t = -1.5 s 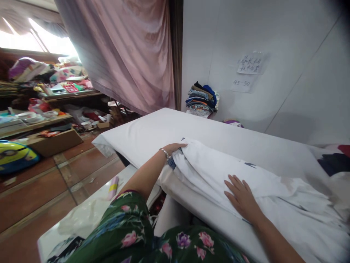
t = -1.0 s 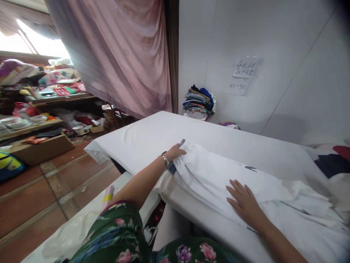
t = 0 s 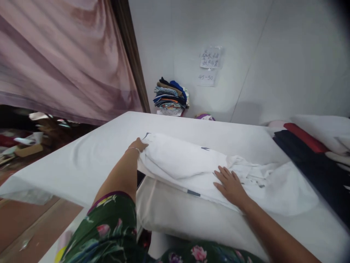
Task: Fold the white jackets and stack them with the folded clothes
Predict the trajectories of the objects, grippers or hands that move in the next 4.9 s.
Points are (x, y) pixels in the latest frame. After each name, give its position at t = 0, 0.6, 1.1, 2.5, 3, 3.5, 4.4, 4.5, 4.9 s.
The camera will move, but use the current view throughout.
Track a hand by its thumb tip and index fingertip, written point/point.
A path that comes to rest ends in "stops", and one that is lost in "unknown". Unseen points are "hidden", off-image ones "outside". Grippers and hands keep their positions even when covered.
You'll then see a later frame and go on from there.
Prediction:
white jacket with denim trim and lettering: (216, 169) (202, 167) (202, 165) (207, 168) (215, 170) (215, 171) (213, 171) (214, 172) (221, 173)
left hand: (148, 143)/(140, 136) (197, 172)/(197, 161) (196, 171)/(196, 160) (298, 180)/(284, 169) (325, 229)/(333, 223) (263, 183)/(260, 171) (252, 180)/(247, 170) (255, 180)/(250, 171) (293, 188)/(284, 183)
right hand: (215, 182)/(214, 172) (252, 177)/(249, 166) (300, 185)/(300, 181) (317, 202)/(314, 191) (339, 205)/(330, 191) (332, 208)/(333, 195) (349, 224)/(341, 209) outside/(346, 211) (345, 213)/(338, 199)

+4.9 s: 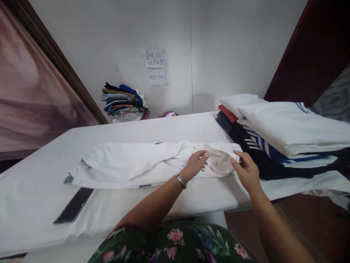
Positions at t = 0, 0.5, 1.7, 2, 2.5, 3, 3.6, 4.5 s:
white jacket with denim trim and lettering: (159, 163) (157, 163) (140, 165) (130, 165) (144, 161) (136, 165) (132, 165) (144, 167)
left hand: (208, 154)/(208, 153) (200, 154)/(198, 148) (167, 152)/(173, 153) (145, 153)/(153, 150) (140, 148)/(143, 145) (123, 156)/(122, 152) unknown
right hand: (232, 159)/(231, 152) (232, 158)/(235, 150) (166, 144)/(168, 136) (151, 149)/(154, 142) (176, 144)/(177, 138) (163, 150)/(163, 142) (144, 182)/(144, 170) (176, 158)/(176, 158)

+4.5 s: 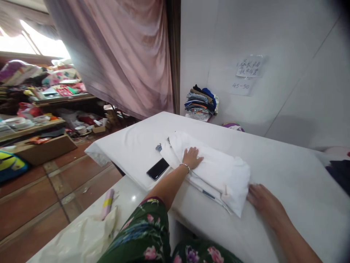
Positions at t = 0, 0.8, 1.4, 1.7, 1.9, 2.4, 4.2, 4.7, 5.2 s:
white jacket with denim trim and lettering: (208, 169) (262, 199) (251, 192) (245, 188) (244, 189) (241, 188) (242, 187) (254, 195) (272, 203)
left hand: (203, 158)/(199, 150) (243, 192)/(241, 178) (251, 167)/(248, 161) (248, 164)/(248, 159) (250, 164)/(249, 162) (253, 172)/(251, 166) (245, 185)/(244, 174) (217, 157)/(213, 148) (210, 163)/(201, 154)
right hand: (252, 185)/(248, 183) (328, 225)/(328, 218) (307, 176)/(312, 164) (319, 169)/(327, 159) (306, 175)/(315, 166) (280, 187)/(282, 180) (274, 184)/(278, 179) (332, 227)/(328, 225) (338, 227)/(338, 222)

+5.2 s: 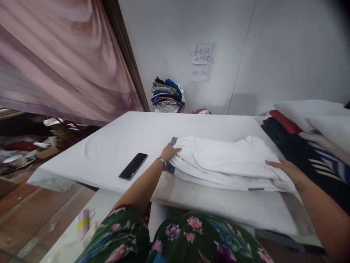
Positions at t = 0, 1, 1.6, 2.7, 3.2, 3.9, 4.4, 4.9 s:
white jacket with denim trim and lettering: (227, 163) (204, 155) (193, 158) (193, 158) (193, 157) (191, 161) (191, 157) (191, 156)
left hand: (180, 149)/(172, 144) (195, 139)/(208, 147) (178, 140)/(188, 146) (182, 145)/(180, 141) (187, 150)/(183, 140) (185, 156)/(180, 146) (181, 153)/(178, 144) (181, 180)/(184, 163)
right hand: (262, 162)/(263, 159) (208, 143)/(216, 123) (182, 155)/(182, 146) (184, 149)/(185, 140) (183, 152)/(182, 144) (178, 146)/(178, 141) (216, 154)/(221, 149) (212, 159)/(212, 152)

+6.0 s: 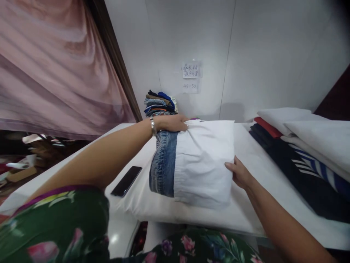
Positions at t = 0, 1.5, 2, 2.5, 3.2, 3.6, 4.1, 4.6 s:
white jacket with denim trim and lettering: (196, 161) (206, 169) (207, 166) (200, 165) (196, 159) (188, 153) (197, 173) (197, 174)
left hand: (185, 130)/(190, 132) (180, 153)/(180, 154) (187, 150)/(191, 156) (181, 152)/(185, 160) (187, 147)/(189, 148) (197, 115)/(202, 122) (222, 165)/(217, 157) (181, 165)/(178, 158)
right hand: (225, 163)/(219, 149) (222, 156)/(226, 150) (223, 161)/(230, 154) (210, 160)/(212, 150) (197, 157)/(198, 146) unknown

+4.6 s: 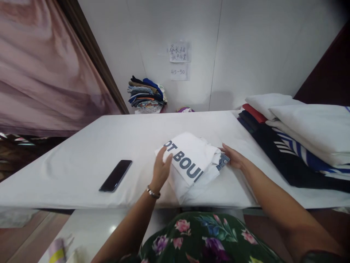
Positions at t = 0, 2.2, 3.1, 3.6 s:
white jacket with denim trim and lettering: (189, 162) (194, 156) (196, 157) (193, 154)
left hand: (173, 155)/(169, 149) (180, 152)/(177, 151) (180, 148)/(183, 151) (182, 145)/(181, 146)
right hand: (220, 145)/(214, 151) (196, 140)/(197, 126) (218, 147)/(221, 145) (217, 148)/(218, 142)

